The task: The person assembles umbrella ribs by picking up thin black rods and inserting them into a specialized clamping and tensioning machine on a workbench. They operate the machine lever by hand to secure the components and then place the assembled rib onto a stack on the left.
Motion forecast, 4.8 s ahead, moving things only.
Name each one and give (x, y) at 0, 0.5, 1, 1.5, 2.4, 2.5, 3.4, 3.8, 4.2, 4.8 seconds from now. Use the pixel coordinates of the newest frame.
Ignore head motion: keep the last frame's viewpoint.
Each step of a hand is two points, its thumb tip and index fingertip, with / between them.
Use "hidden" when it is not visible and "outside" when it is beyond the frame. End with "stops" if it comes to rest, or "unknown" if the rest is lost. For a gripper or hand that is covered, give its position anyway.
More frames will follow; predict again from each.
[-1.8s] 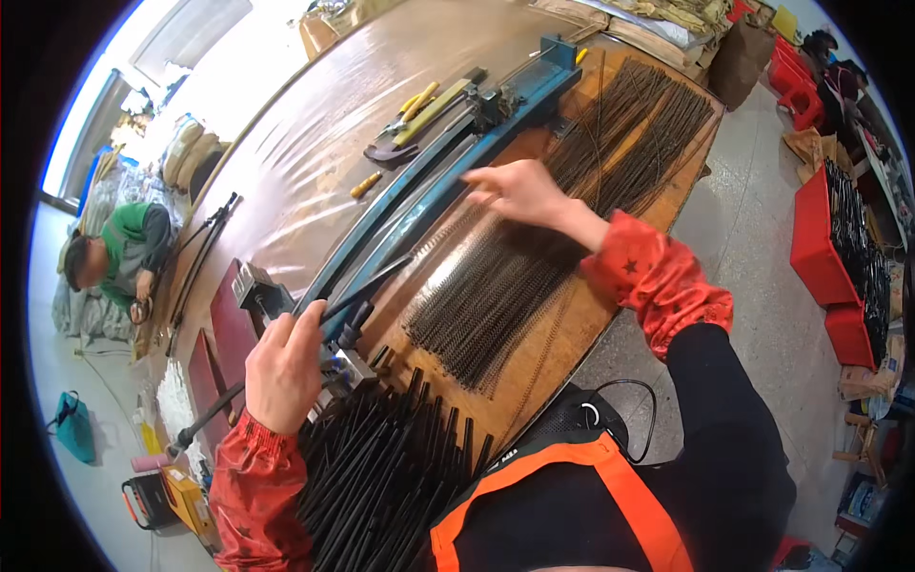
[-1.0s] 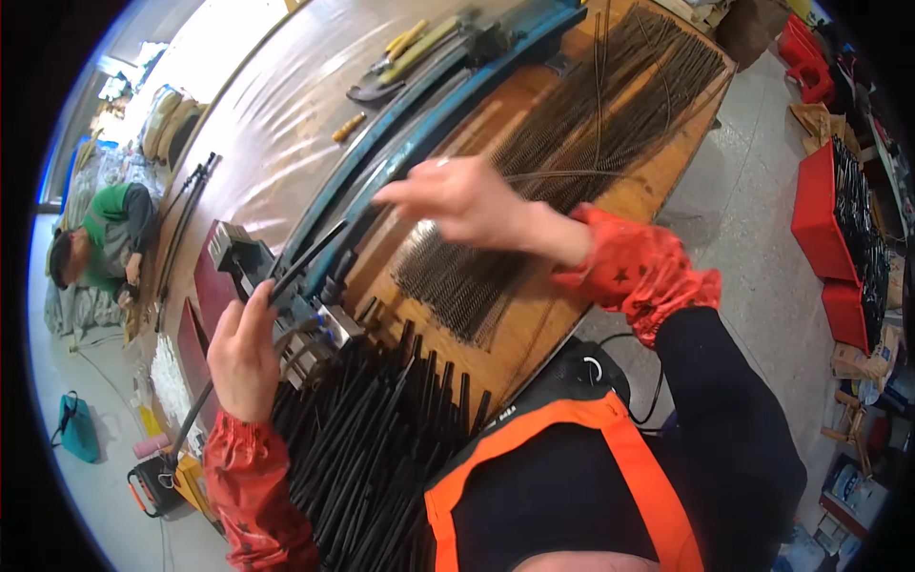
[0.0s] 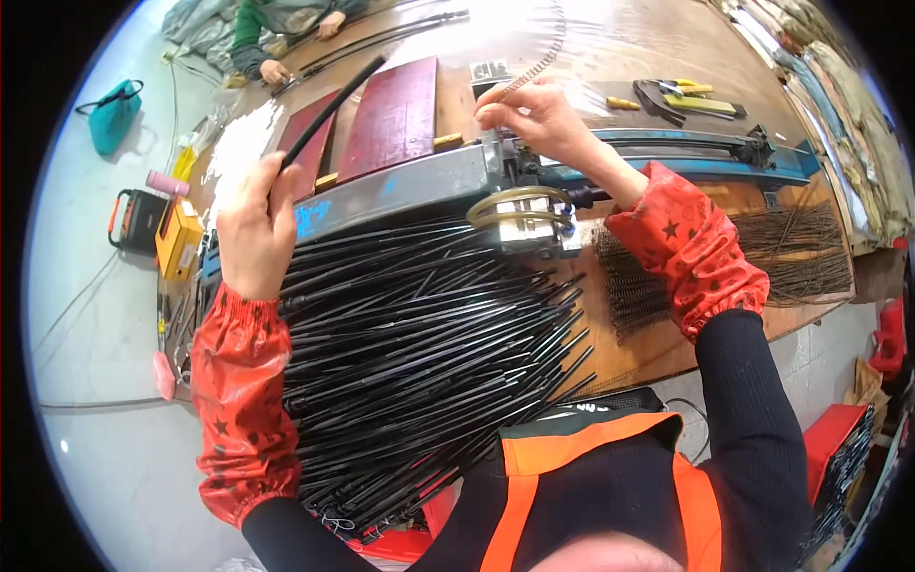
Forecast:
black umbrella rod: (280, 169) (290, 175) (360, 169) (370, 171) (388, 166) (393, 165) hidden hidden hidden hidden
black umbrella rod: hidden hidden hidden hidden hidden hidden hidden (426, 461) (426, 453) (430, 422)
long coil spring: (550, 17) (396, 52) (601, 122) (613, 136) (561, 134) hidden hidden hidden hidden hidden
long coil spring: hidden hidden hidden hidden hidden hidden (678, 348) (640, 348) hidden hidden
left hand: (291, 171)/(282, 155) (299, 180)/(289, 165) (444, 150)/(441, 142) (464, 146)/(452, 143) (460, 149)/(449, 150) (460, 147)/(447, 149) (396, 174)/(401, 151) (463, 437)/(453, 432) (468, 431)/(466, 421) (468, 405)/(488, 375)
right hand: (482, 113)/(476, 111) (450, 147)/(460, 143) (696, 128)/(696, 125) (698, 129)/(702, 127) (635, 197)/(635, 186) (623, 203)/(624, 190) (627, 368)/(624, 361) (586, 378)/(576, 375) (563, 378)/(561, 368) (569, 371)/(528, 338)

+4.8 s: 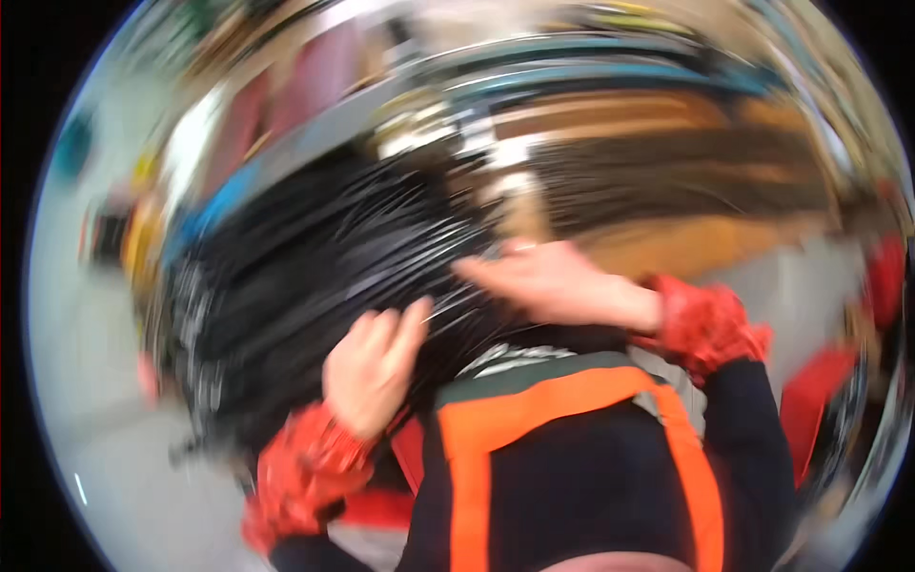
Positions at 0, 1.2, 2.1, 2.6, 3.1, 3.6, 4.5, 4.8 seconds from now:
black umbrella rod: (365, 357) (446, 73) (255, 47) (230, 132) (232, 133) (287, 134) (315, 123) (314, 122)
long coil spring: hidden (665, 129) outside outside (324, 11) (532, 50) (553, 53) (528, 56)
left hand: (405, 338)/(421, 303) (446, 84)/(469, 65) (273, 47)/(266, 34) (235, 135)/(228, 122) (242, 129)/(235, 123) (327, 124)/(329, 112) (398, 99)/(386, 95) (396, 93)/(389, 90)
right hand: (518, 299)/(466, 264) (596, 111)/(602, 70) (487, 40)/(480, 41) (383, 81)/(388, 78) (373, 86)/(384, 85) (632, 47)/(632, 45) (646, 54)/(649, 51) (608, 65)/(601, 43)

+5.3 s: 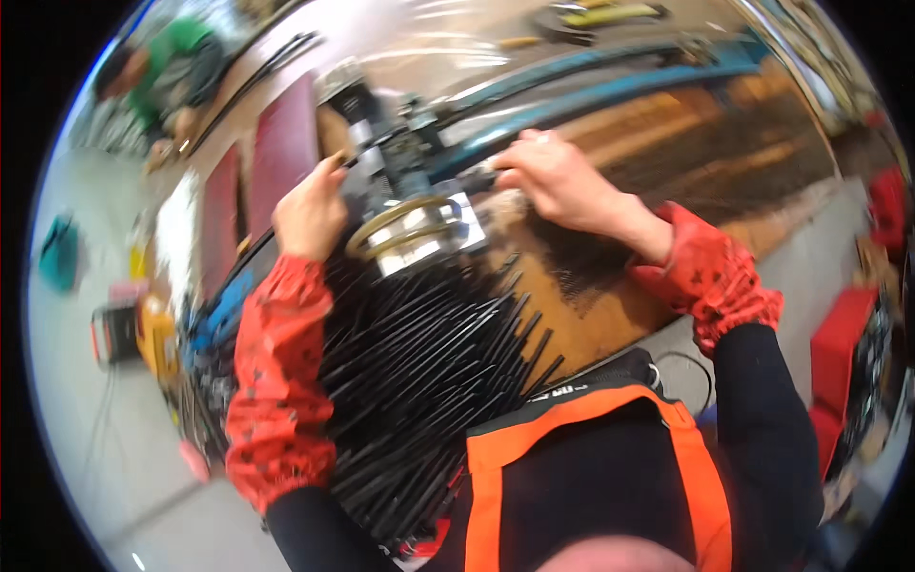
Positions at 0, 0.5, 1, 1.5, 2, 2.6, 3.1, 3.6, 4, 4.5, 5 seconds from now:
black umbrella rod: (300, 203) (252, 201) hidden hidden hidden hidden hidden hidden hidden hidden hidden
black umbrella rod: hidden hidden hidden (348, 339) (399, 320) (418, 257) (490, 156) (472, 157) (422, 157) (201, 169) (188, 290)
long coil spring: hidden hidden (658, 208) (657, 211) (692, 235) (684, 177) (729, 142) (707, 121) (680, 142) outside (368, 38)
left hand: (337, 174)/(337, 164) (262, 195)/(264, 183) (301, 285)/(298, 275) (386, 321)/(395, 290) (440, 316)/(462, 274) (449, 257)/(483, 216) (547, 164)/(569, 131) (527, 164)/(553, 128) (434, 171)/(470, 136) (222, 154)/(217, 134) (195, 271)/(182, 258)
right hand: (504, 181)/(503, 172) (661, 211)/(686, 193) (616, 228)/(622, 224) (563, 237)/(564, 234) (556, 261)/(549, 243) (651, 184)/(651, 160) (674, 151)/(670, 122) (658, 130)/(664, 92) (620, 150)/(613, 128) (595, 100)/(586, 91) (338, 147)/(335, 140)

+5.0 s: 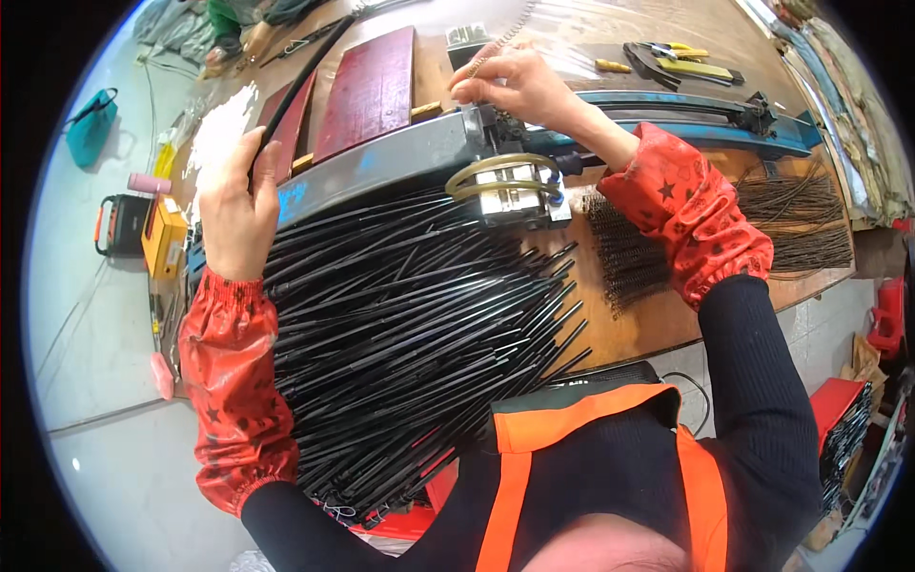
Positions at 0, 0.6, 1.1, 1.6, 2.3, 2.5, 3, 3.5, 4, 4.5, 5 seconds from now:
black umbrella rod: (254, 164) (280, 166) (351, 146) (351, 141) (386, 136) (400, 121) (347, 112) hidden hidden hidden hidden
black umbrella rod: hidden hidden hidden hidden hidden hidden hidden (392, 274) (450, 271) (450, 247) (571, 135)
long coil spring: (526, 14) (527, 82) (615, 96) (618, 95) hidden hidden hidden hidden hidden hidden hidden
long coil spring: hidden hidden hidden hidden hidden hidden hidden (703, 228) (706, 245) (704, 255) (760, 199)
left hand: (272, 148)/(261, 132) (299, 162)/(298, 144) (439, 118)/(425, 121) (450, 116)/(435, 110) (426, 120)/(421, 116) (436, 107)/(432, 105) (357, 142)/(362, 119) (429, 279)/(431, 266) (506, 271)/(521, 247) (522, 268)/(543, 244) (606, 161)/(649, 136)
right hand: (455, 93)/(451, 87) (635, 83)/(629, 81) (702, 101)/(704, 98) (708, 111)/(699, 89) (580, 177)/(580, 161) (618, 180)/(620, 164) (662, 258)/(650, 250) (648, 249)/(642, 240) (594, 256)/(588, 241) (598, 265)/(579, 235) (727, 166)/(742, 141)

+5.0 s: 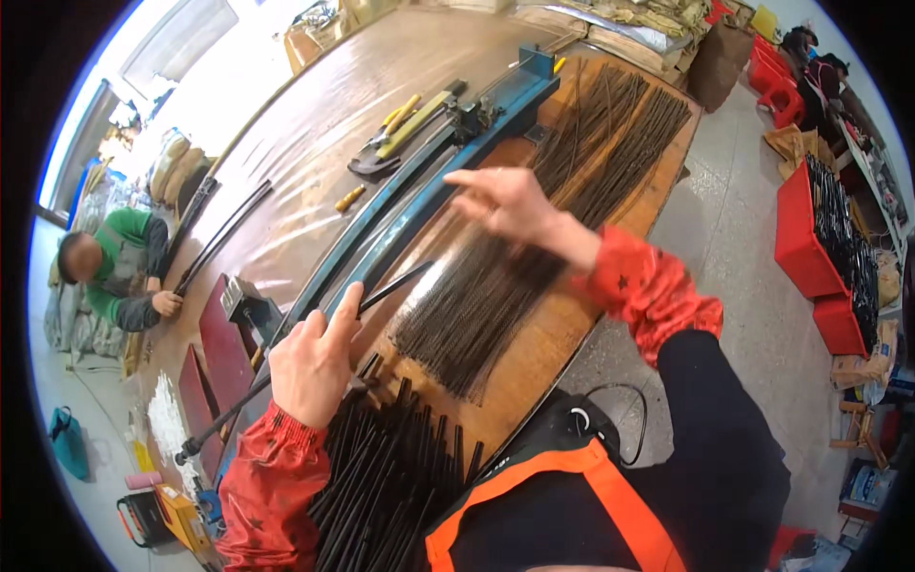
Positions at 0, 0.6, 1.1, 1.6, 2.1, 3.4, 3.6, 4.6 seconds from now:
black umbrella rod: (303, 346) (297, 365) (203, 384) (189, 462) (207, 466) (243, 400) (248, 404) (210, 414)
long coil spring: (508, 200) (476, 257) (311, 235) (216, 246) (252, 336) (338, 251) (326, 277) hidden
left hand: (345, 331)/(354, 284) (326, 347)/(336, 318) (206, 378)/(199, 365) (194, 456)/(182, 445) (212, 455)/(201, 446) (272, 344)/(267, 346) (273, 356)/(268, 366) (233, 377)/(230, 369)
right hand: (456, 209)/(446, 177) (412, 293)/(387, 276) (432, 234)/(423, 221) (252, 348)/(250, 342) (298, 281)/(294, 285) (423, 162)/(407, 155) (382, 271)/(358, 264) (508, 400)/(492, 399)

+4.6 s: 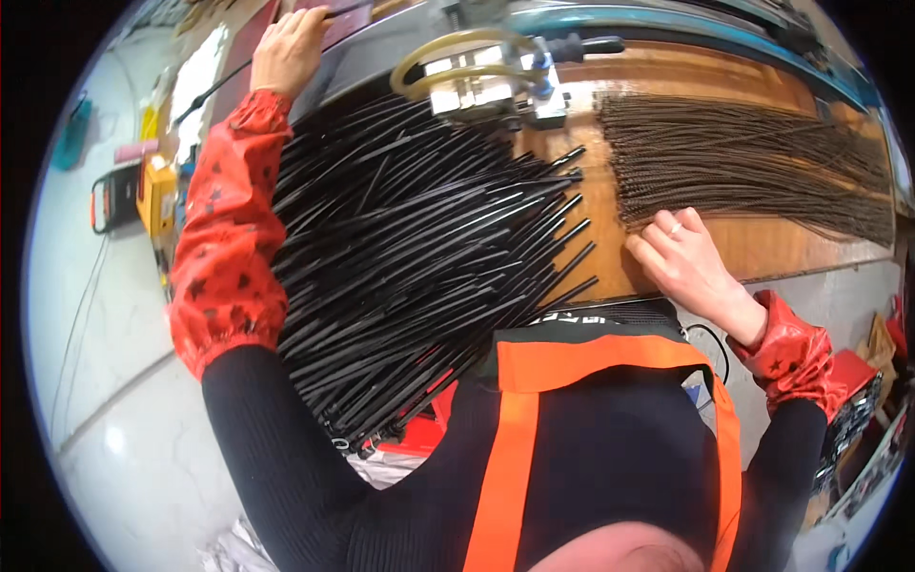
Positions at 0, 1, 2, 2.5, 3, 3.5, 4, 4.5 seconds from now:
black umbrella rod: hidden (440, 187) (645, 20) (656, 38) (628, 27) outside (438, 19) outside
long coil spring: (758, 214) (772, 189) (827, 179) (830, 174) (824, 174) (754, 69) (728, 73) outside
left hand: (332, 17)/(336, 5) (513, 183)/(536, 150) (674, 52)/(716, 45) (680, 72)/(700, 55) (662, 59)/(689, 53) outside (460, 33)/outside outside
right hand: (646, 262)/(640, 248) (633, 164)/(622, 147) (782, 118)/(802, 90) (844, 154)/(862, 153) (758, 125)/(795, 81) (772, 89)/(742, 58) (727, 72)/(715, 50) (746, 78)/(749, 57)

